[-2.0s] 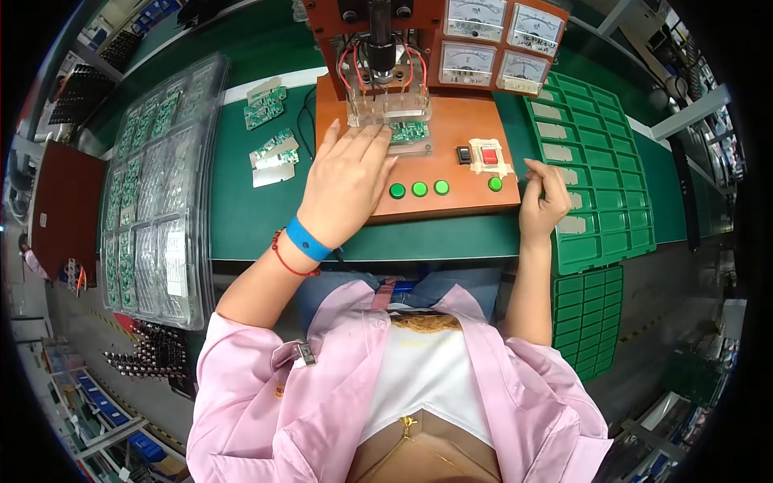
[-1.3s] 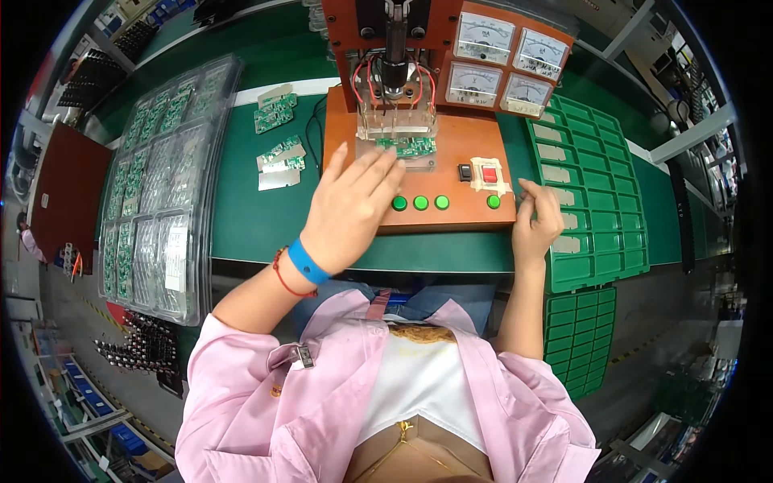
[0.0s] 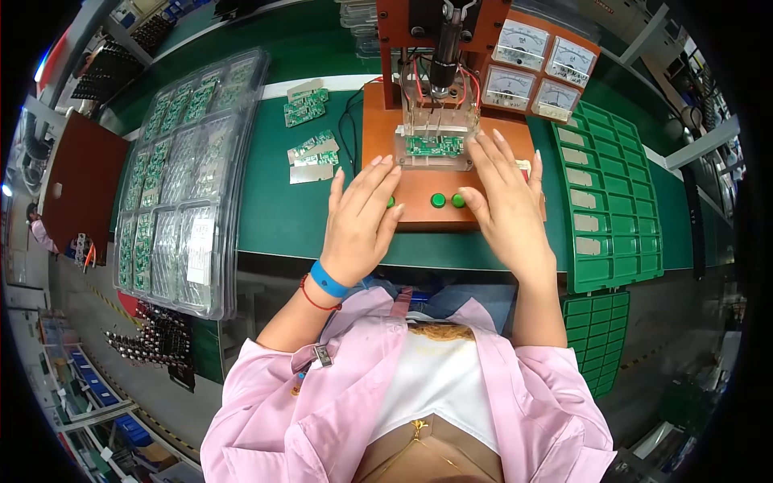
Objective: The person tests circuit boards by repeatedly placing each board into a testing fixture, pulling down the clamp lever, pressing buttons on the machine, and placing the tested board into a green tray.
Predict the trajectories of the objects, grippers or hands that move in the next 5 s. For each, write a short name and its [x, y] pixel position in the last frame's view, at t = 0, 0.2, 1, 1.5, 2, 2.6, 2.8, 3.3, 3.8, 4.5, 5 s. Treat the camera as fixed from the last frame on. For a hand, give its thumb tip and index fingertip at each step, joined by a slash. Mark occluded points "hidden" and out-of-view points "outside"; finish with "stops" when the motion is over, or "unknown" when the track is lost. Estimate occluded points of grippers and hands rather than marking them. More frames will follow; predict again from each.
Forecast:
red clamp lever handle: hidden hidden [462, 71] [462, 71] [462, 71] [462, 71] [462, 71] [462, 71] [462, 71] [462, 71] [487, 47]
left hand: [393, 204]/[398, 170] [388, 212]/[393, 178] [389, 223]/[387, 189] [390, 224]/[390, 192] [387, 224]/[385, 192] [386, 225]/[384, 192] [387, 235]/[373, 188] [386, 233]/[376, 188] [392, 224]/[391, 200] [392, 223]/[391, 198] [337, 192]/[331, 169]
right hand: [464, 189]/[477, 143] [498, 166]/[502, 141] [504, 138]/[506, 72] [519, 174]/[527, 140] [512, 227]/[528, 194] [437, 238]/[452, 199] [438, 239]/[452, 199] [522, 155]/[526, 135] [496, 206]/[503, 171] [490, 205]/[509, 168] [443, 55]/[422, 23]

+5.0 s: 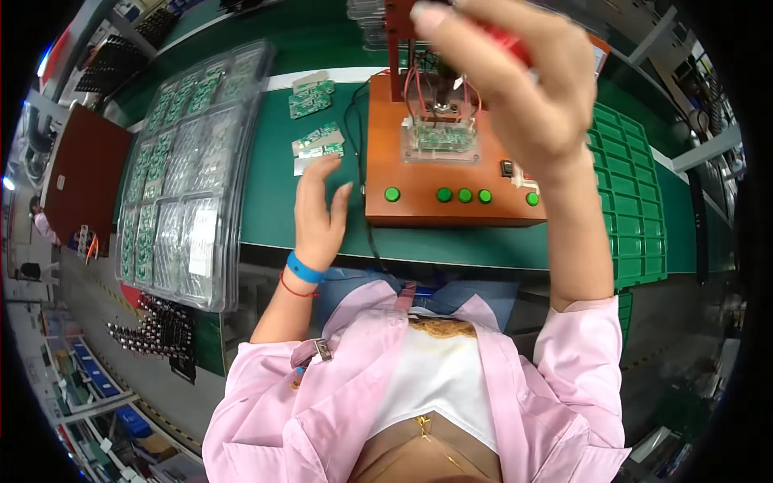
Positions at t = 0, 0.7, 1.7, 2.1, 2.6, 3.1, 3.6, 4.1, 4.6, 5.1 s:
red clamp lever handle: [498, 39] hidden hidden hidden hidden hidden hidden [474, 62] stops
green circuit board: [442, 139] [440, 139] [596, 267] stops
green circuit board: [314, 159] [322, 178] [325, 172] [451, 142] [451, 140] [442, 139] stops
left hand: [342, 184]/[336, 161] [313, 181]/[311, 179] [314, 185]/[317, 167] [428, 161]/[453, 134] [431, 161]/[451, 133] [427, 190]/[435, 150] [388, 222]/[391, 187] [395, 226]/[394, 190] [394, 221]/[392, 184] [392, 220]/[390, 185]
right hand: [453, 45]/[432, 11] [466, 167]/[458, 150] [611, 276]/[606, 270] [570, 192]/[568, 174] [569, 190]/[563, 177] [578, 179]/[573, 165] outside [548, 162]/[577, 125] [529, 175]/[535, 145] [473, 236]/[472, 205]

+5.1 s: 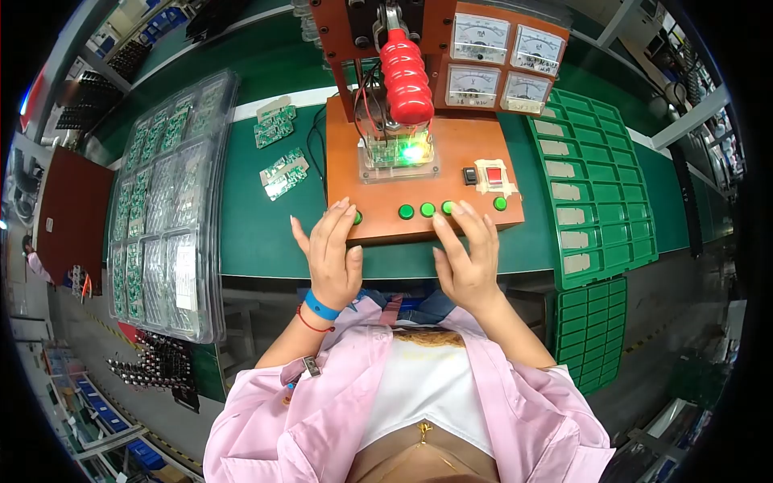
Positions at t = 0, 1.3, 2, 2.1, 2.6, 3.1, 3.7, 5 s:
green circuit board: [400, 153] [400, 153] [400, 153] [400, 153] [400, 153] [400, 153] [400, 153] [614, 259]
left hand: [356, 243]/[350, 209] [356, 240]/[351, 207] [361, 235]/[360, 215] [362, 234]/[359, 215] [361, 235]/[358, 216] [359, 235]/[356, 212] [285, 192]/[277, 180] [275, 184]/[273, 174]
right hand: [441, 248]/[434, 219] [486, 192]/[524, 148] [465, 213]/[474, 173] [460, 217]/[474, 176] [464, 223]/[476, 177] [440, 162]/[458, 88] outside [619, 261]/[616, 255]

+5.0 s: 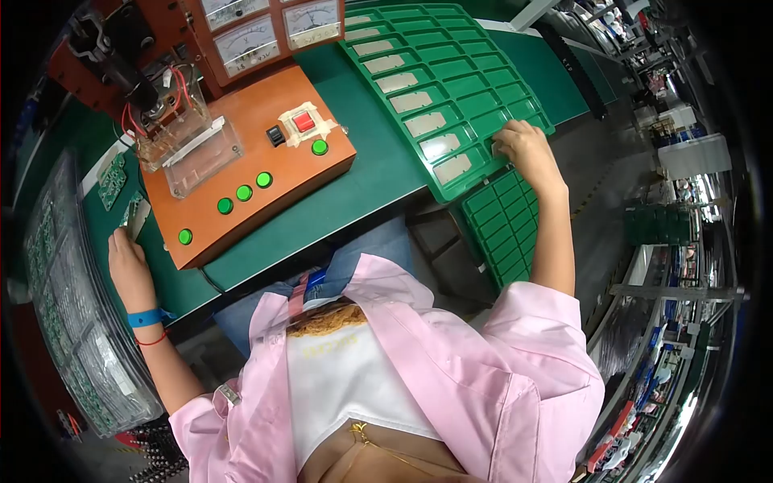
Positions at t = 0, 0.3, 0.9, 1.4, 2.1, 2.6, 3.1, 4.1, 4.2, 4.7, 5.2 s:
green circuit board: [130, 217] [140, 218] [198, 154] stops
left hand: [129, 238]/[124, 230] [133, 249]/[127, 223] [179, 192]/[185, 157] [207, 203]/[183, 163] [200, 253]/[179, 224] [202, 255]/[181, 226] unknown
right hand: [506, 148]/[499, 143] [409, 122]/[395, 104] [373, 110]/[357, 101] [367, 109]/[351, 103] unknown

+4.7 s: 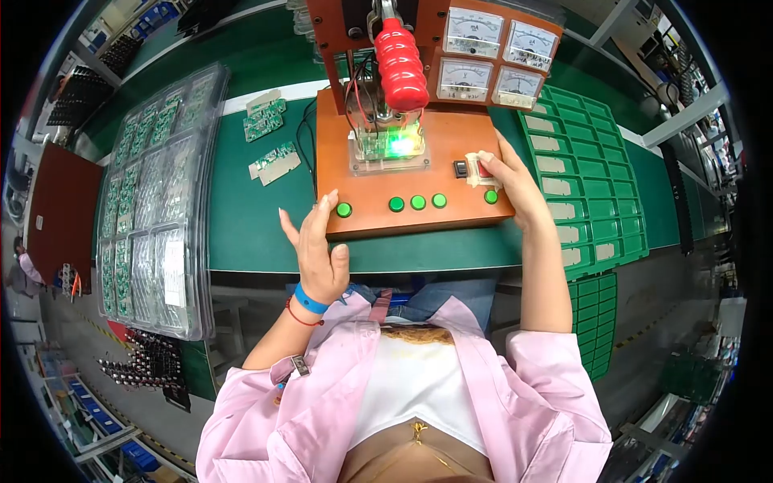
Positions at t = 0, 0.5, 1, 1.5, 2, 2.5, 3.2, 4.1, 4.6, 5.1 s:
green circuit board: [390, 146] [390, 146] [390, 146] [390, 146] [390, 146] [384, 147] [629, 231] [602, 229] stops
green circuit board: [278, 165] [278, 165] [278, 165] [278, 165] [279, 164] [281, 168] [261, 195] [397, 147] [389, 147] [389, 147]
left hand: [342, 243]/[328, 198] [349, 229]/[348, 207] [350, 230]/[350, 210] [323, 216]/[322, 188] [273, 177]/[266, 163] [275, 179]/[271, 171] [255, 208]/[253, 195] [380, 171]/[392, 143] [372, 208]/[366, 164] [352, 222]/[348, 188]
right hand: [483, 151]/[489, 127] [456, 206]/[465, 166] [465, 212]/[475, 167] [425, 143]/[426, 68] outside [406, 167]/[395, 151] [634, 236]/[629, 228] [544, 184]/[539, 173] [549, 167]/[543, 153] outside

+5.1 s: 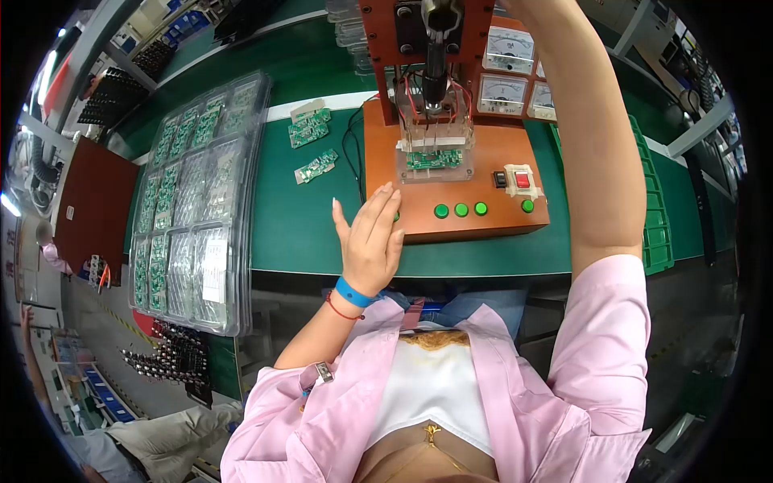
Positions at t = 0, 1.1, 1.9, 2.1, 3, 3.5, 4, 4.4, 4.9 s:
right hand: outside [489, 237]/[500, 200] [480, 239]/[491, 209] [477, 241]/[485, 214] [448, 248]/[459, 211] [520, 161]/[525, 141] [498, 213]/[508, 175] [496, 221]/[508, 180] [495, 208]/[508, 165]

